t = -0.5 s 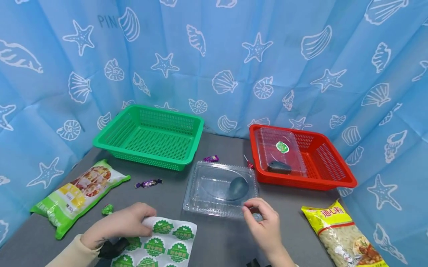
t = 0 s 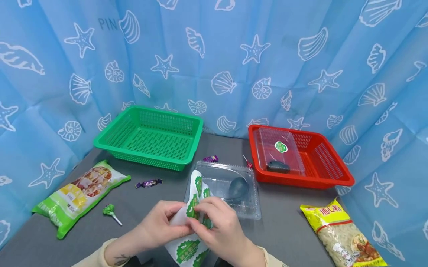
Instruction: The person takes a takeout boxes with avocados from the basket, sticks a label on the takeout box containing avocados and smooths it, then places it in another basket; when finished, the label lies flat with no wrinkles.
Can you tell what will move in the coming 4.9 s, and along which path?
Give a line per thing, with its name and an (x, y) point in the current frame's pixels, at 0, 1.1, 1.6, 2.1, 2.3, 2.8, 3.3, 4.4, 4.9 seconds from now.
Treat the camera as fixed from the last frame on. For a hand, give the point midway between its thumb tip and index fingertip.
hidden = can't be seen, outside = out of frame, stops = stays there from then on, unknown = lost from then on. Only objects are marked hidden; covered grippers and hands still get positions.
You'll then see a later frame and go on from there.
clear takeout box with avocado: (226, 190) (226, 190) (226, 190) (226, 190) (226, 190) (226, 190) (226, 190) (224, 195) (222, 199)
white sheet of green stickers: (192, 222) (151, 226) (156, 230) stops
round green label: (193, 206) (231, 189) (233, 190) (219, 175) (223, 170) (223, 178) (222, 181) (223, 185) (224, 186)
left hand: (199, 223) (136, 223) (151, 203) (216, 175) (220, 171) (219, 179) (224, 187) (208, 203) (191, 168)
right hand: (194, 216) (240, 192) (238, 192) (232, 173) (233, 171) (234, 182) (228, 186) (238, 192) (261, 196)

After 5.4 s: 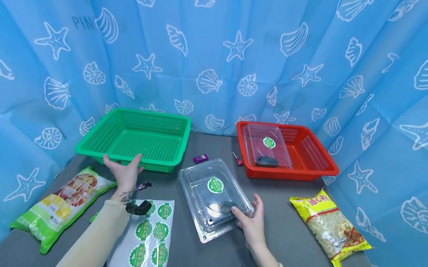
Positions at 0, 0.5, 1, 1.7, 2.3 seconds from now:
clear takeout box with avocado: (215, 199) (213, 200) (228, 180) (308, 137) (312, 145)
round green label: (215, 185) (214, 187) (232, 167) (310, 127) (313, 136)
right hand: (249, 200) (244, 201) (267, 183) (346, 147) (350, 152)

